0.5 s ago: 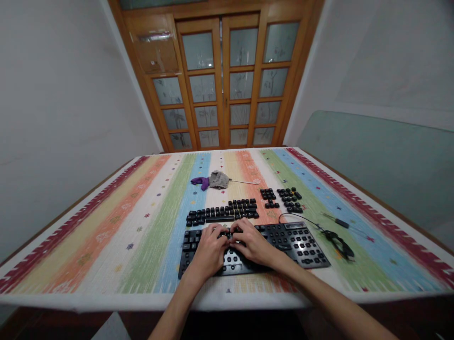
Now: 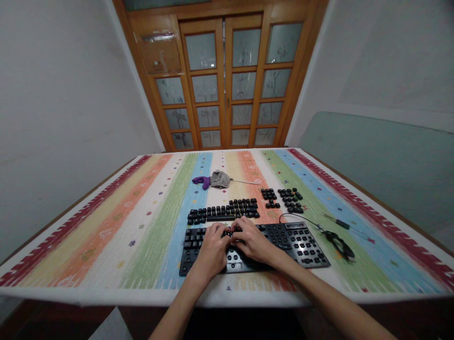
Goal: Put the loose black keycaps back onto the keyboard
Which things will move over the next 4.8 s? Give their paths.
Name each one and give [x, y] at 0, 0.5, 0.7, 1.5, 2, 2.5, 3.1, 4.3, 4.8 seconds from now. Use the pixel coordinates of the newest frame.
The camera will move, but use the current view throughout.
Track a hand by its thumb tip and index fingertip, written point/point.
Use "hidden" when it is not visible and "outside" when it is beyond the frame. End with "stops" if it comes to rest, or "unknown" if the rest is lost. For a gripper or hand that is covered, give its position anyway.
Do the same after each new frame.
black keycap: [231, 202] [231, 202] [231, 202] [231, 202] [231, 202] [235, 223] [235, 235] stops
right hand: [233, 241]/[232, 245] [231, 237]/[230, 239] [234, 213]/[232, 213] [231, 201]/[231, 204] [230, 202]/[232, 205] [237, 224]/[236, 225] [237, 242]/[236, 242] stops

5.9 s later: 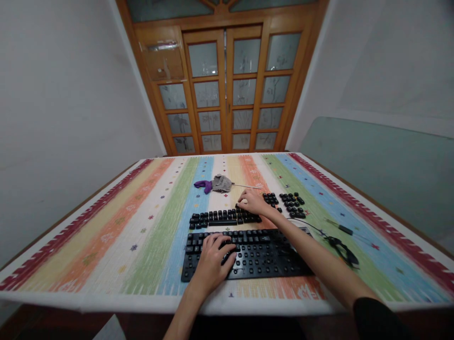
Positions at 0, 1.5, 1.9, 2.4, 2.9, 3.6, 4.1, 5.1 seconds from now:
black keycap: [238, 206] [242, 240] [242, 240] [243, 240] [243, 239] [244, 238] [242, 238] hidden
left hand: [233, 253]/[237, 249] [240, 251]/[244, 245] [240, 250]/[245, 245] [241, 249]/[245, 245] [240, 246]/[244, 248] [239, 246]/[246, 245] [240, 246]/[247, 244] [241, 258]/[243, 249]
right hand: [239, 204]/[238, 204] [245, 249]/[242, 248] [245, 248]/[241, 246] [246, 248]/[242, 246] [246, 245]/[245, 247] [246, 245]/[241, 246] [244, 247]/[240, 247] [244, 204]/[242, 203]

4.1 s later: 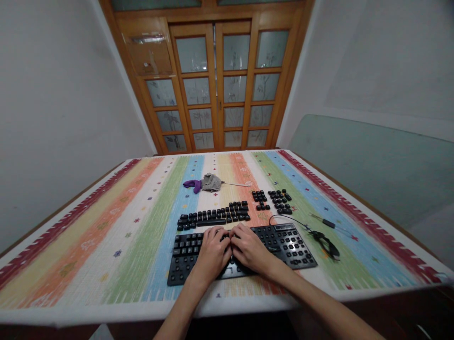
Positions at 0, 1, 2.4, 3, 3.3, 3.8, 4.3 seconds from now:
black keycap: [231, 204] [232, 204] [236, 239] stops
left hand: [229, 246]/[235, 244] [229, 258]/[231, 249] [233, 251]/[238, 243] [233, 249]/[238, 245] [234, 247]/[238, 243] stops
right hand: [232, 247]/[228, 247] [233, 203]/[232, 202] [240, 246]/[234, 244] [240, 248]/[233, 244] [240, 245]/[234, 245] stops

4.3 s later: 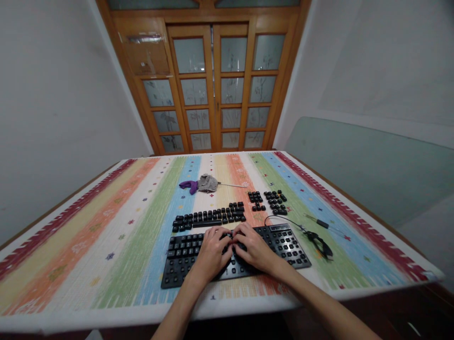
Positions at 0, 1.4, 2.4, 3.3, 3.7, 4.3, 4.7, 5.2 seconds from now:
black keycap: [231, 205] [231, 203] [237, 235] [238, 239] [238, 239] [238, 238] [238, 237] hidden
left hand: [230, 245]/[235, 245] [229, 255]/[232, 248] [232, 251]/[237, 244] [234, 249]/[239, 244] stops
right hand: [235, 244]/[232, 247] [231, 203]/[231, 204] [240, 240]/[237, 239] [241, 246]/[233, 245] [242, 246]/[238, 246] [241, 244]/[238, 246] [240, 245]/[236, 246] [241, 230]/[241, 234]

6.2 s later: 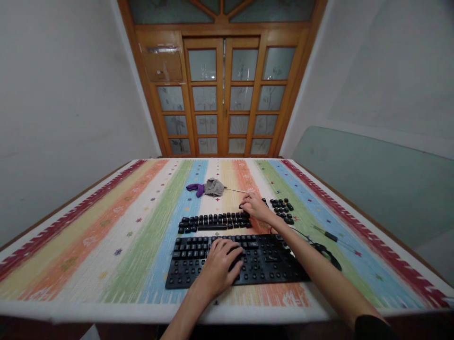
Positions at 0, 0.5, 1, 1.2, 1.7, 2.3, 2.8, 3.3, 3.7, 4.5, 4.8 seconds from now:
black keycap: [241, 207] [251, 245] [249, 245] [249, 245] [248, 244] [249, 244] [249, 243] [250, 244] [250, 243] [249, 243] hidden
left hand: [240, 262]/[246, 253] [244, 258]/[251, 249] [244, 257]/[250, 250] [245, 256]/[250, 251] [245, 255]/[249, 251] [245, 254]/[249, 251] [247, 254]/[250, 251] [248, 252]/[251, 251] [247, 251]/[251, 252] [245, 252]/[252, 252] [244, 253]/[247, 253]
right hand: [242, 206]/[240, 208] [258, 251]/[253, 248] [252, 253]/[246, 251] [253, 253]/[246, 251] [252, 251]/[242, 247] [254, 249]/[249, 251] [253, 249]/[249, 251] [254, 249]/[249, 251] [252, 249]/[247, 251] [251, 250]/[248, 254] [252, 232]/[252, 235]

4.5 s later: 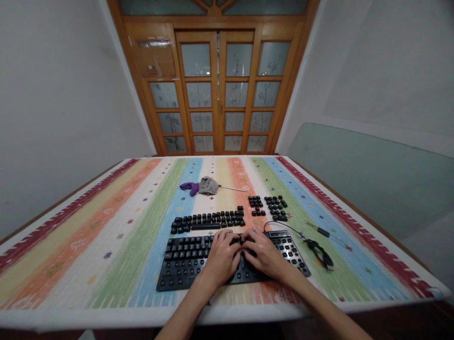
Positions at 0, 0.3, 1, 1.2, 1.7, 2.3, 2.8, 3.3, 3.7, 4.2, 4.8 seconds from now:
wide black keycap: [240, 208] [240, 208] [239, 207] [239, 207] [246, 235] [248, 246] [248, 245] [250, 244] [249, 244] stops
left hand: [238, 251]/[245, 251] [237, 252]/[240, 252] [235, 253]/[238, 255] [235, 253]/[238, 253] [240, 254]/[244, 249] [246, 255]/[249, 251] [246, 253]/[251, 249] [245, 251]/[250, 250] [246, 250]/[250, 250] [246, 253]/[250, 254] [177, 214]/[178, 216]
right hand: [244, 249]/[241, 253] [246, 231]/[245, 234] [243, 207]/[240, 209] [242, 207]/[241, 208] [250, 235]/[248, 234] [253, 250]/[250, 251] stops

